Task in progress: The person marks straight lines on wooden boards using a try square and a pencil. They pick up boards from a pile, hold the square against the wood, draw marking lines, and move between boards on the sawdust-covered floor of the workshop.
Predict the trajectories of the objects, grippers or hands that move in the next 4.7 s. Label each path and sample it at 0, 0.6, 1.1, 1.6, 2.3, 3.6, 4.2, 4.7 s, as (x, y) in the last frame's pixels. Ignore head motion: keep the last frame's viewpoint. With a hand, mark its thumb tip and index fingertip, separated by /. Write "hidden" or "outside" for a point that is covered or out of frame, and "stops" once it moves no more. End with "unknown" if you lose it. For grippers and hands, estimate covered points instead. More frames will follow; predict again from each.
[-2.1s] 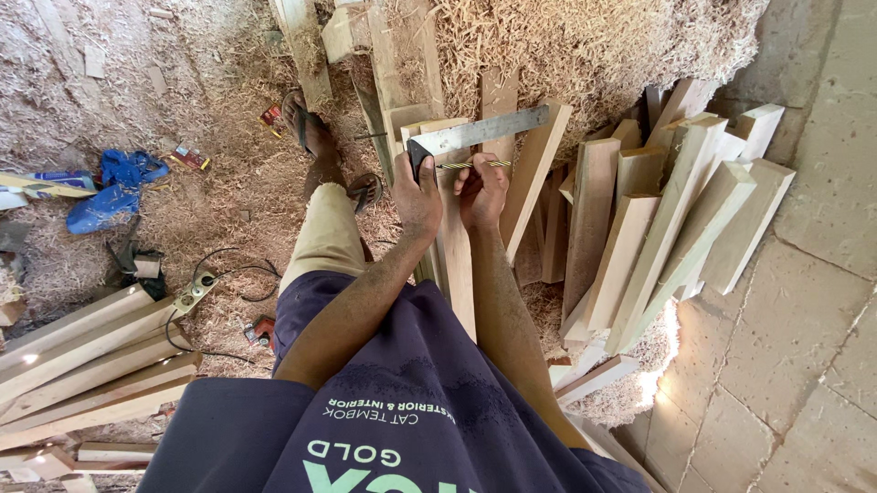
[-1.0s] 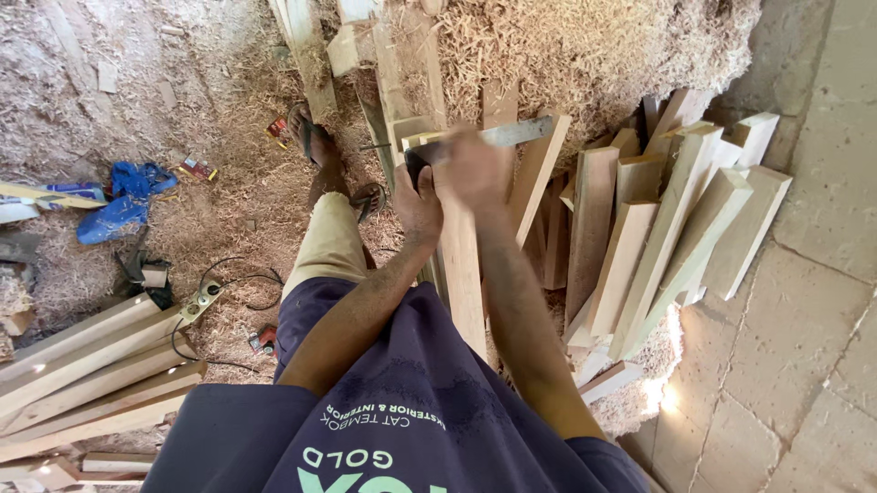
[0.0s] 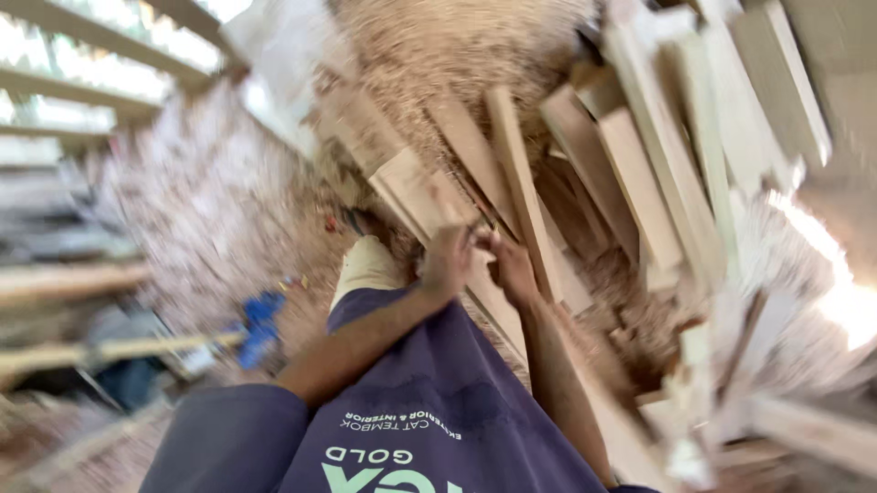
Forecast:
try square with steel blade and black-red handle: (481, 238) (547, 434) (364, 435) (398, 444) (449, 464) outside (654, 462) (654, 469)
long pale wooden board: (504, 318) (504, 318) (504, 318) (629, 462) (617, 420) (649, 457) outside outside
left hand: (470, 243)/(465, 225) (461, 296)/(492, 274) (482, 297)/(542, 281) (502, 321)/(557, 299) (536, 330)/(508, 311) (545, 401)/(596, 387) outside/(646, 477) (604, 490)/(648, 480)
right hand: (496, 237)/(483, 249) (516, 418)/(509, 407) (372, 423)/(368, 420) (413, 433)/(408, 427) (449, 463)/(445, 458) outside (623, 480)/(613, 479) (632, 486)/(622, 488)

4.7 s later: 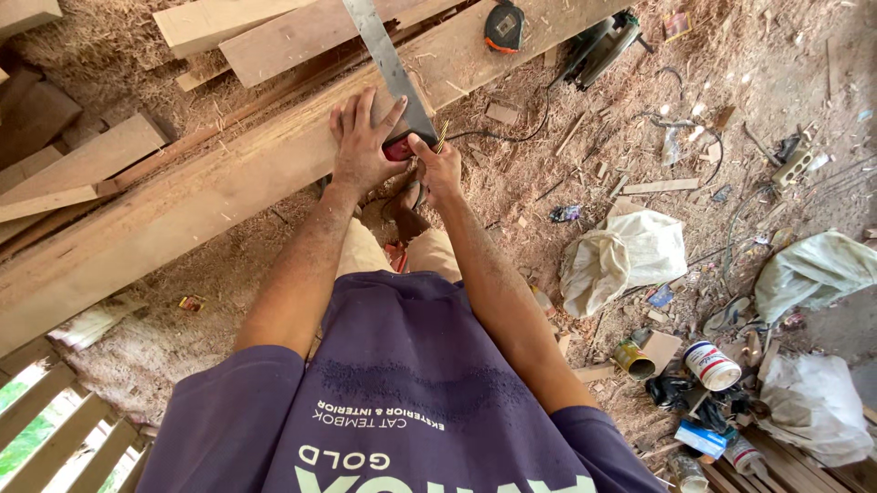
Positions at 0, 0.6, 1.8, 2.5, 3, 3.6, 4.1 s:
yellow and black striped pencil: (441, 141) (438, 77) hidden (437, 143) (453, 135) (439, 87) hidden
right hand: (406, 127)/(413, 139) (413, 65)/(413, 55) (409, 125)/(398, 131) (419, 117)/(411, 126) (458, 95)/(445, 119) (423, 69)/(426, 92) (442, 119)/(433, 135)

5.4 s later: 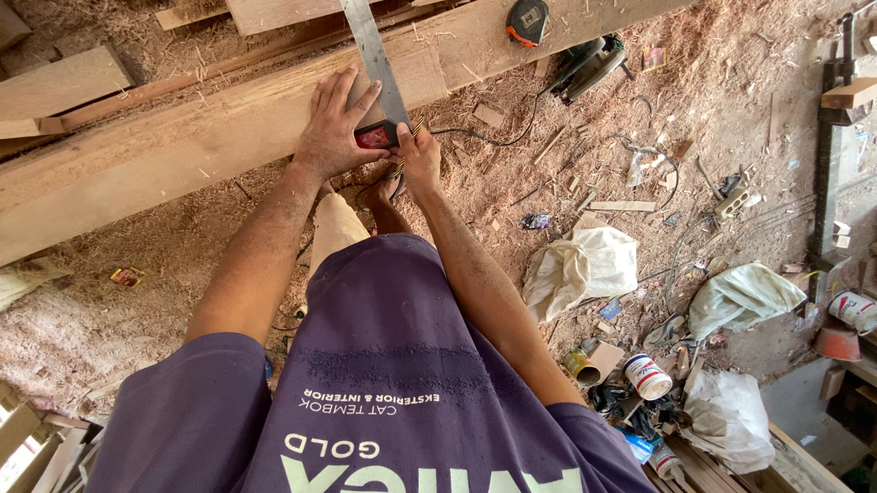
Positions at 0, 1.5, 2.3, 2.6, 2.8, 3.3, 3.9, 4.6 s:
yellow and black striped pencil: hidden (428, 80) (394, 176) (396, 178) (396, 177) (396, 176) (444, 125) hidden
left hand: (404, 161)/(389, 72) (402, 160)/(393, 77) (400, 162)/(386, 80) (401, 158)/(386, 76) (402, 158)/(388, 77) (400, 160)/(388, 78) (396, 161)/(393, 91) (398, 163)/(400, 90)
right hand: (399, 109)/(385, 114) (408, 52)/(404, 63) (395, 112)/(382, 118) (400, 108)/(388, 116) (400, 107)/(385, 116) (399, 107)/(386, 115) (444, 101)/(435, 115) (413, 54)/(411, 77)

